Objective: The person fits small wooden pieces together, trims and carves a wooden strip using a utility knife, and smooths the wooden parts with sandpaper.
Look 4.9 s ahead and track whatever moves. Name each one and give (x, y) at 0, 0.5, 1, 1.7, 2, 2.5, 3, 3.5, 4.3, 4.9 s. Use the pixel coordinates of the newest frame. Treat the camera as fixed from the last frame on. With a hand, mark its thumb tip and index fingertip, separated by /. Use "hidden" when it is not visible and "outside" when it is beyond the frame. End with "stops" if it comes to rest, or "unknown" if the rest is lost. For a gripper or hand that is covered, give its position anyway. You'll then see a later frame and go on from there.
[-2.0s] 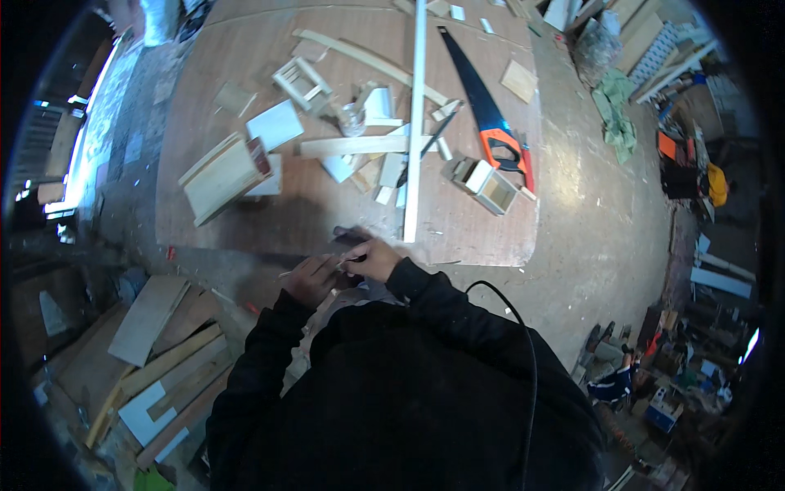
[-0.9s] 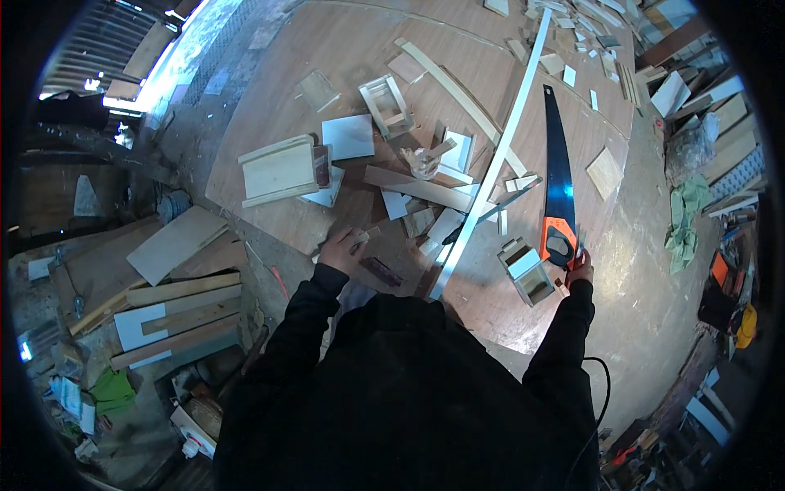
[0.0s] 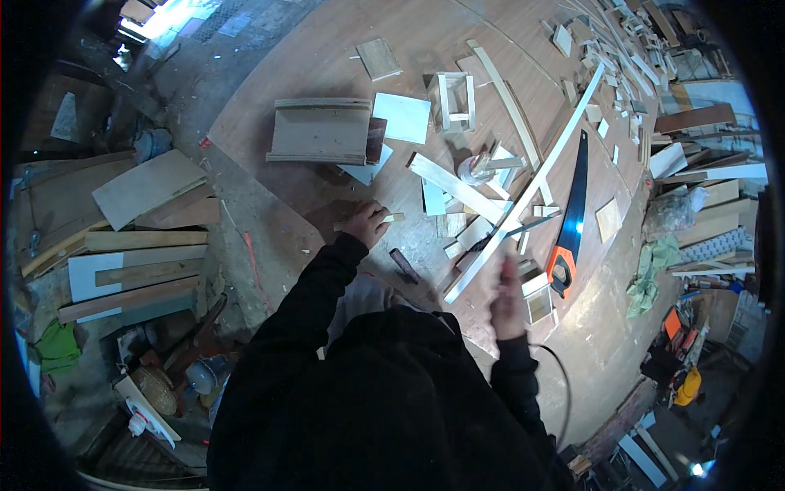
red utility knife: (508, 273) (391, 225) (388, 220) (389, 222) (389, 222) (388, 219) (388, 220) (388, 220) (389, 223) (391, 226)
right hand: (509, 285)/(517, 261) (410, 257)/(415, 226) (407, 259)/(411, 229) (404, 260)/(412, 230) (401, 258)/(410, 230) (400, 259)/(410, 231) (397, 261)/(409, 233) (398, 261)/(408, 231) (400, 267)/(408, 233) (399, 267)/(408, 236)

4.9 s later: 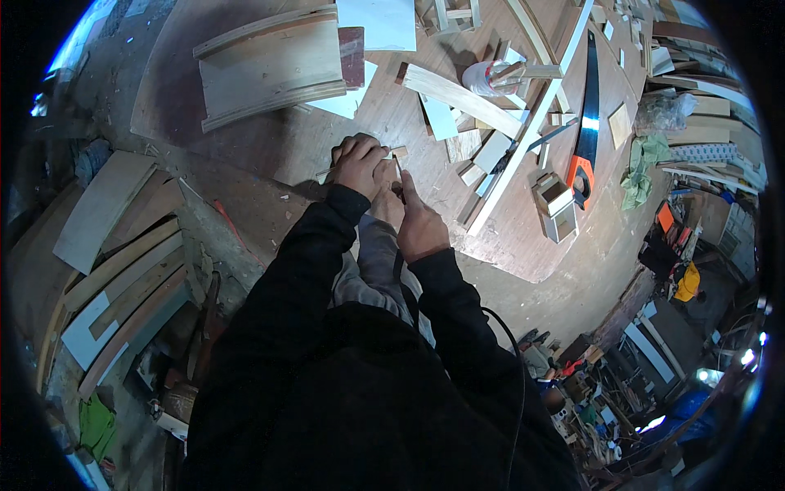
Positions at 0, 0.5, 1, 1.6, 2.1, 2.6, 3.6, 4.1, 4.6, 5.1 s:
red utility knife: (401, 176) (404, 181) (435, 179) (427, 179) (412, 184) (407, 183) (401, 175) (397, 177) stops
thin wooden strip with brown face: (395, 152) (397, 155) (394, 153) (366, 160) (385, 158) stops
thin pale wooden strip: (357, 164) (359, 166) (354, 163) (300, 149) stops
left hand: (386, 163)/(386, 152) (388, 162)/(388, 152) (382, 163)/(382, 149) (328, 144)/(326, 126) (388, 166)/(390, 154) stops
right hand: (407, 210)/(410, 170) (407, 218)/(414, 174) (433, 199)/(448, 169) (424, 196)/(436, 166) (419, 211)/(422, 173) (415, 210)/(417, 172) (406, 219)/(411, 174) (397, 222)/(408, 173) (400, 225)/(408, 175) (401, 229)/(409, 181)

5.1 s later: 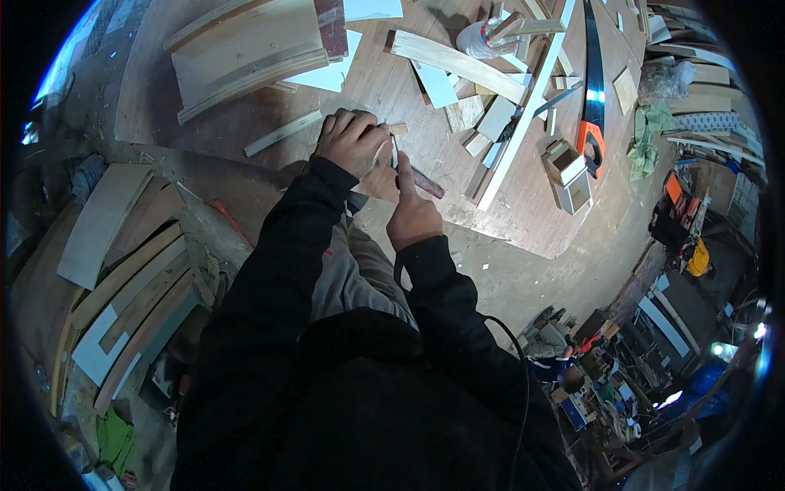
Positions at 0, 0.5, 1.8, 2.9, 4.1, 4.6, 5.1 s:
red utility knife: (396, 157) (408, 157) (398, 151) (393, 154) (416, 166) (491, 219) (576, 270)
thin wooden strip with brown face: (385, 131) (384, 128) (384, 130) (384, 130) (382, 128) (374, 117) (514, 215)
left hand: (381, 137)/(382, 133) (382, 135)/(379, 126) (380, 136)/(379, 126) (379, 134)/(380, 129) (378, 133)/(377, 121) (386, 128)/(377, 113) (550, 241)/(528, 223)
right hand: (403, 209)/(407, 156) (416, 191)/(421, 147) (407, 189)/(409, 145) (405, 196)/(405, 148) (413, 196)/(434, 159) (481, 243)/(503, 208) (572, 287)/(588, 248)

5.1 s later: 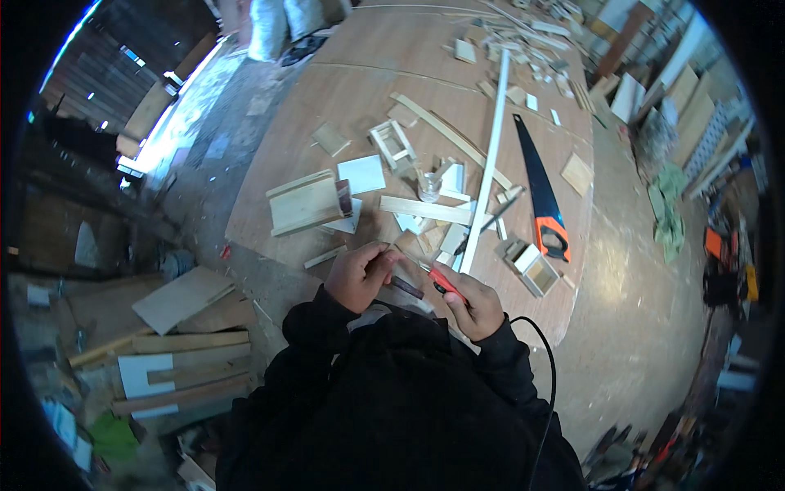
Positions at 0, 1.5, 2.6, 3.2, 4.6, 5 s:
red utility knife: (442, 280) (462, 262) (455, 264) (469, 269) (474, 266) (468, 261)
thin wooden strip with brown face: (390, 254) (414, 244) (407, 247) (410, 243) (427, 246) (423, 245)
left hand: (394, 254)/(399, 257) (419, 252)/(415, 254) (413, 251)/(416, 262) (419, 247)/(416, 246) (436, 259)/(431, 250) (431, 256)/(426, 251)
right hand: (447, 293)/(442, 264) (467, 274)/(457, 243) (463, 282)/(456, 246) (475, 285)/(470, 249) (478, 279)/(472, 246) (472, 276)/(463, 242)

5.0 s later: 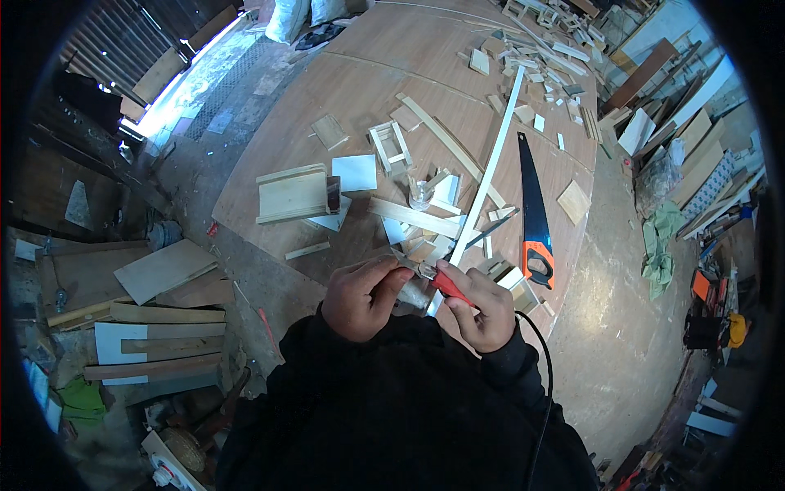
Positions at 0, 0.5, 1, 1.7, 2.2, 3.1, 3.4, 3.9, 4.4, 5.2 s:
red utility knife: (444, 284) (430, 286) (438, 295) (446, 296) (444, 291) (439, 295) (441, 298) (446, 298) (447, 298) (441, 307)
thin wooden strip with brown face: (400, 261) (380, 262) (378, 265) (389, 268) (389, 266) (373, 269) (377, 274) (388, 275) (390, 281) (367, 288)
left hand: (407, 273)/(403, 268) (392, 270)/(393, 275) (385, 271)/(387, 275) (396, 279)/(397, 271) (399, 278)/(395, 272) (384, 275)/(391, 289) (384, 276)/(392, 290) (400, 289)/(397, 287) (407, 293)/(400, 296) (391, 285)/(397, 300)
right hand: (446, 299)/(443, 263) (439, 306)/(437, 268) (442, 313)/(442, 276) (447, 311)/(446, 275) (445, 307)/(443, 272) (442, 313)/(442, 275) (445, 316)/(445, 279) (450, 314)/(447, 278) (451, 314)/(447, 276) (445, 324)/(446, 285)

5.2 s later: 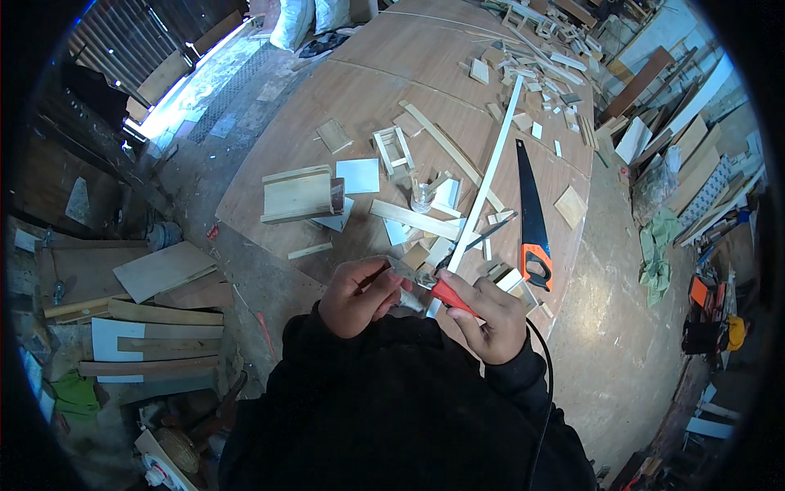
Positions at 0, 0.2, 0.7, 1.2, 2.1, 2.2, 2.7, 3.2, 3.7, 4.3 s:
red utility knife: (445, 293) (446, 300) (484, 298) (432, 303) (437, 297) (440, 293) (445, 293) (452, 291) (454, 288) (458, 286)
thin wooden strip with brown face: (374, 275) (372, 282) (348, 247) (365, 259) (369, 270) (374, 264) (388, 257) (400, 257) (410, 258) (416, 257)
left hand: (398, 271)/(403, 288) (396, 277)/(405, 298) (345, 252)/(362, 255) (355, 265)/(369, 281) (383, 285)/(373, 267) (385, 282)/(374, 261) (386, 280)/(377, 251) (398, 282)/(395, 254) (408, 282)/(406, 264) (416, 282)/(412, 267)
right hand: (449, 311)/(450, 272) (450, 318)/(450, 280) (480, 314)/(485, 276) (436, 322)/(433, 278) (443, 315)/(442, 276) (446, 312)/(445, 274) (448, 310)/(448, 274) (454, 308)/(453, 270) (456, 303)/(453, 265) (458, 302)/(458, 263)

